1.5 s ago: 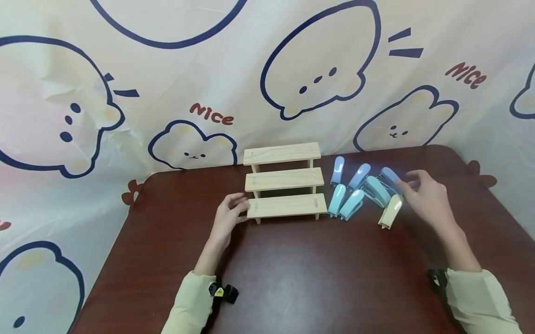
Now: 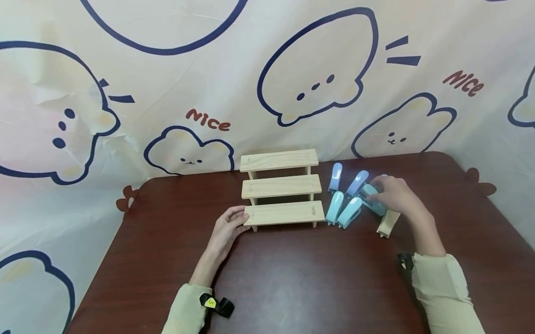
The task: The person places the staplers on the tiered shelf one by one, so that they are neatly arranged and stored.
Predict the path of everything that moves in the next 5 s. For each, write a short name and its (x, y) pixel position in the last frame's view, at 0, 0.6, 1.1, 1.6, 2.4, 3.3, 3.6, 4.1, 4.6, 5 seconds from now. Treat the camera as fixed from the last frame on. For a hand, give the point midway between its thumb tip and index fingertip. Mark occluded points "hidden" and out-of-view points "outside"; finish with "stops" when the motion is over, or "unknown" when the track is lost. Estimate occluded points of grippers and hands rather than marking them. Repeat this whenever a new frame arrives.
light teal stapler: (373, 199) (372, 198) (373, 193) (375, 190) (376, 182) (363, 167) (358, 154) (352, 147) (337, 149) (335, 146)
right hand: (363, 191) (365, 193) (368, 187) (370, 183) (372, 173) (364, 154) (361, 143) (355, 136) (339, 139) (336, 134)

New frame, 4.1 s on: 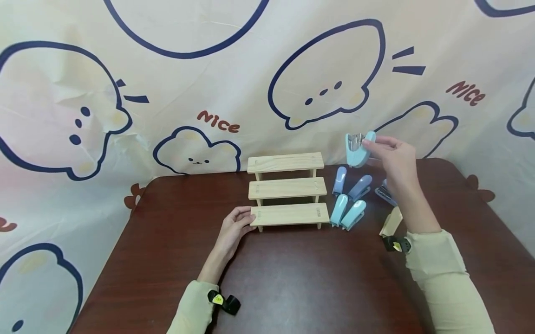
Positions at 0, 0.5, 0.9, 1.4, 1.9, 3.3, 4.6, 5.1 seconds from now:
light teal stapler: (359, 151) (344, 153) (342, 150) (334, 145) (329, 148) (317, 151) (314, 149) (313, 148)
right hand: (361, 140) (346, 143) (342, 138) (334, 135) (327, 138) (314, 140) (308, 141) (307, 141)

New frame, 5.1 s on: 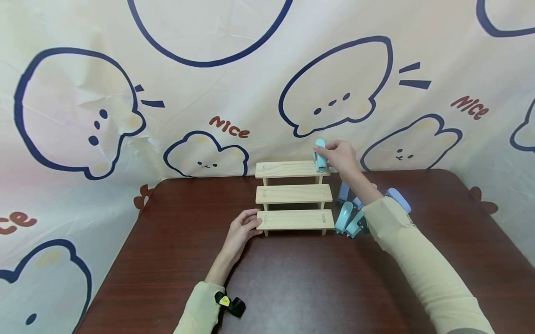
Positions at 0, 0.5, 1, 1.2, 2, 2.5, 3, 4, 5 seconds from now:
right hand: (315, 148) (315, 148) (316, 150) (317, 150) (341, 163) (353, 185) (357, 192) (358, 206) (353, 209)

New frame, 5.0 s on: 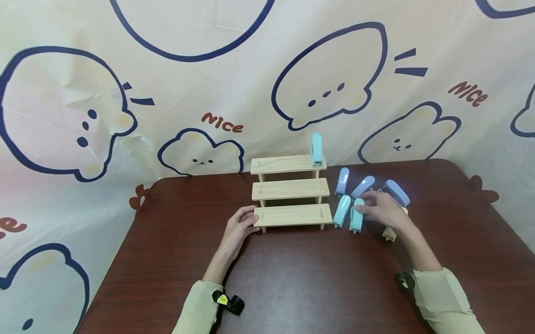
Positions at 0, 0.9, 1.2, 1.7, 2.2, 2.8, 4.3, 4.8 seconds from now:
light teal stapler: (357, 215) (360, 211) (364, 209) (365, 208) (366, 206) (366, 200) (366, 171) (356, 161)
right hand: (351, 203) (354, 204) (360, 200) (360, 202) (361, 200) (366, 192) (369, 163) (360, 153)

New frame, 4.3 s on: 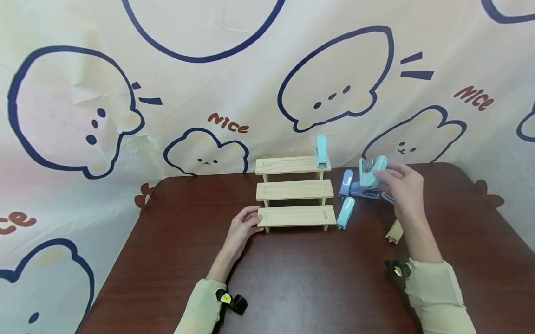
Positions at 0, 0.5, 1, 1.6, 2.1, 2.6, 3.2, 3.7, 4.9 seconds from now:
light teal stapler: (371, 173) (361, 163) (356, 151) (349, 146) (345, 145) (335, 143) (324, 145) (317, 146) (304, 148)
right hand: (374, 166) (365, 155) (361, 143) (351, 135) (346, 134) (337, 133) (325, 134) (318, 137) (303, 140)

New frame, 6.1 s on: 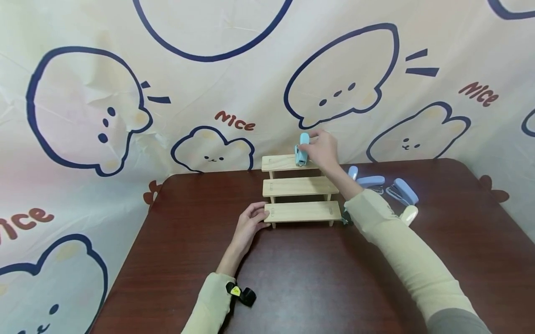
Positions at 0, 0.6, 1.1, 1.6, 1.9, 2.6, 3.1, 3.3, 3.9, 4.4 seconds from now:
right hand: (298, 141) (291, 145) (290, 145) (305, 141) (333, 152) (355, 173) (352, 182) (353, 185) (350, 196) (347, 197)

